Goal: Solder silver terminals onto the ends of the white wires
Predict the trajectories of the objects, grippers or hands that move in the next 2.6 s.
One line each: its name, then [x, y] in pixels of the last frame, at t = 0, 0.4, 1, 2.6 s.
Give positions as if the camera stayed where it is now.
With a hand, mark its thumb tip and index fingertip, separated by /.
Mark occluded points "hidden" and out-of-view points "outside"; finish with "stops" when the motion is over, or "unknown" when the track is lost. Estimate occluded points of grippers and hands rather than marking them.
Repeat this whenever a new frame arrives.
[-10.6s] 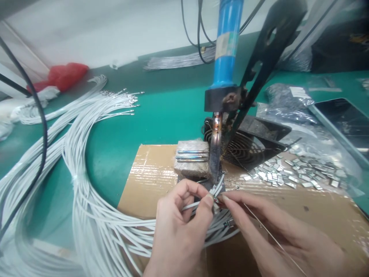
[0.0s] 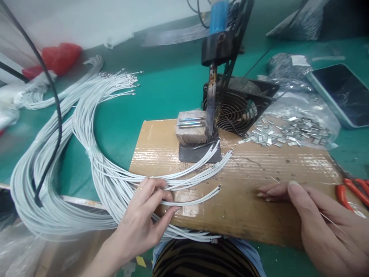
pair of white wires: [196, 201] [196, 206] [201, 212] [215, 198]
thin solder wire: [323, 215] [278, 185] [263, 186] [298, 202]
left hand: [169, 201]/[171, 202] [166, 209]/[171, 214] [188, 214]/[197, 218] [229, 195]/[231, 203]
right hand: [285, 184]/[268, 193] [291, 183]/[268, 195] [290, 187]/[257, 194] [261, 186]/[258, 195]

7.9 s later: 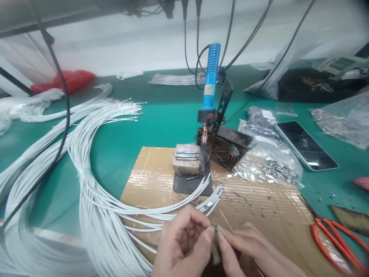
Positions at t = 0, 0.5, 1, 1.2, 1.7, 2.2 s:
pair of white wires: [193, 235] [192, 236] [192, 232] [175, 216] [180, 211] [180, 205]
left hand: [226, 224]/[210, 238] [225, 230]/[207, 235] [218, 220]/[203, 226] [202, 201]/[189, 211] [204, 197]/[193, 209] [206, 197]/[195, 205]

